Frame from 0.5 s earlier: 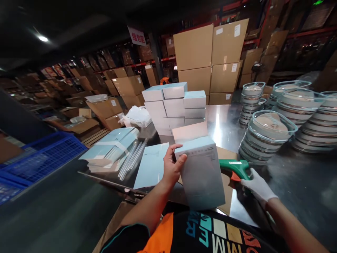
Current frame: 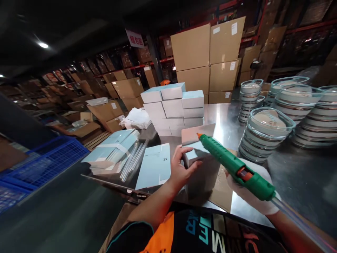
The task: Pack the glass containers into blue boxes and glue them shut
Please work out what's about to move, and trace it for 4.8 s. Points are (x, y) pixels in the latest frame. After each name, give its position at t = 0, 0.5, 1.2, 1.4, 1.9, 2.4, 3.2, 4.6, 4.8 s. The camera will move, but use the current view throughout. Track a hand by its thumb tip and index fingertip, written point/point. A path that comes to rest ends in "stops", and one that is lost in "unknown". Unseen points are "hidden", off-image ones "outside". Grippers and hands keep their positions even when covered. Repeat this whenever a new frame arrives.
light blue cardboard box: (201, 160) (205, 163) (211, 167) (210, 169) (209, 169) (208, 169) (200, 140) (207, 175) (203, 171)
green hot glue gun: hidden hidden (234, 184) (234, 184) (234, 184) (234, 184) (234, 184) (234, 184) (231, 167)
round glass container: (270, 124) (270, 124) (270, 124) (270, 124) (270, 124) (270, 124) (280, 97) hidden hidden
left hand: (201, 161)/(192, 151) (200, 161)/(192, 151) (202, 161)/(197, 153) (201, 162)/(199, 154) (200, 167)/(195, 156) (204, 169)/(206, 159) (187, 157)/(178, 141) (199, 181)/(196, 165) (196, 169)/(191, 159)

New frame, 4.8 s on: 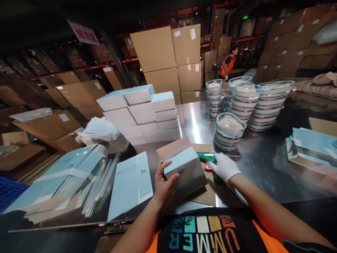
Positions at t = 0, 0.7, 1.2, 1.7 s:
light blue cardboard box: (183, 172) (179, 167) (181, 166) (180, 171)
left hand: (176, 172)/(170, 162) (177, 165)/(171, 157) (181, 166)/(174, 158) (168, 162)/(166, 156)

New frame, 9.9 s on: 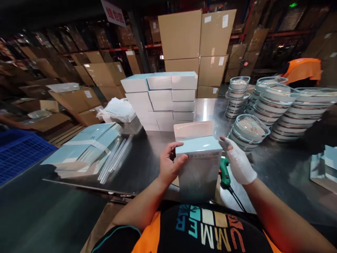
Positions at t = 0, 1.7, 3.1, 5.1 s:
light blue cardboard box: (199, 165) (186, 133) (204, 163) (196, 164)
green hot glue gun: (225, 173) (225, 173) (225, 173) (212, 163)
round glass container: (251, 129) (253, 122) (203, 149) hidden
left hand: (187, 155)/(182, 145) (180, 154)/(165, 137) (192, 184)/(186, 165) (196, 164)/(191, 155)
right hand: (222, 146)/(217, 142) (259, 125)/(259, 126) (232, 166)/(233, 139) (208, 169)/(213, 172)

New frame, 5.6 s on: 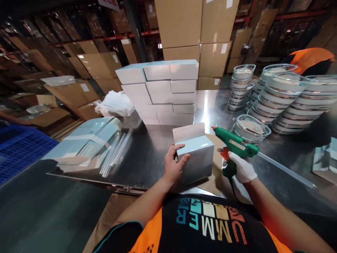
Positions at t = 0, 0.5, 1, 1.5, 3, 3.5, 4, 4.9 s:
light blue cardboard box: (195, 156) (197, 159) (195, 162) (193, 159) (125, 55) stops
green hot glue gun: (235, 145) (221, 147) stops
bundle of flat blue box blanks: (84, 141) (84, 141) (84, 141) (84, 141) (84, 141) (84, 141) (82, 127) (149, 145)
white paper strap: (90, 138) (90, 138) (90, 138) (90, 138) (90, 138) (90, 138) (42, 123) (156, 148)
left hand: (189, 153)/(185, 146) (188, 154)/(185, 147) (183, 159)/(178, 151) (187, 163)/(187, 159) (89, 58)/(88, 65) (106, 138)/(93, 127) (92, 130)/(79, 121) (164, 149)/(156, 148)
right hand: (226, 150)/(223, 149) (221, 144)/(218, 141) (203, 163)/(205, 148) (206, 162)/(199, 158) unknown

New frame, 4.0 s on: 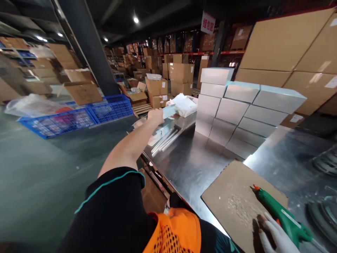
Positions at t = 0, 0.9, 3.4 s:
bundle of flat blue box blanks: (161, 117) (195, 156) (192, 156)
white paper strap: (160, 112) (202, 163) (175, 133)
left hand: (163, 122)/(161, 112) (207, 168)/(198, 162) (191, 144)/(183, 144)
right hand: (259, 227)/(256, 218) (259, 231)/(254, 223) (286, 252)/(290, 239)

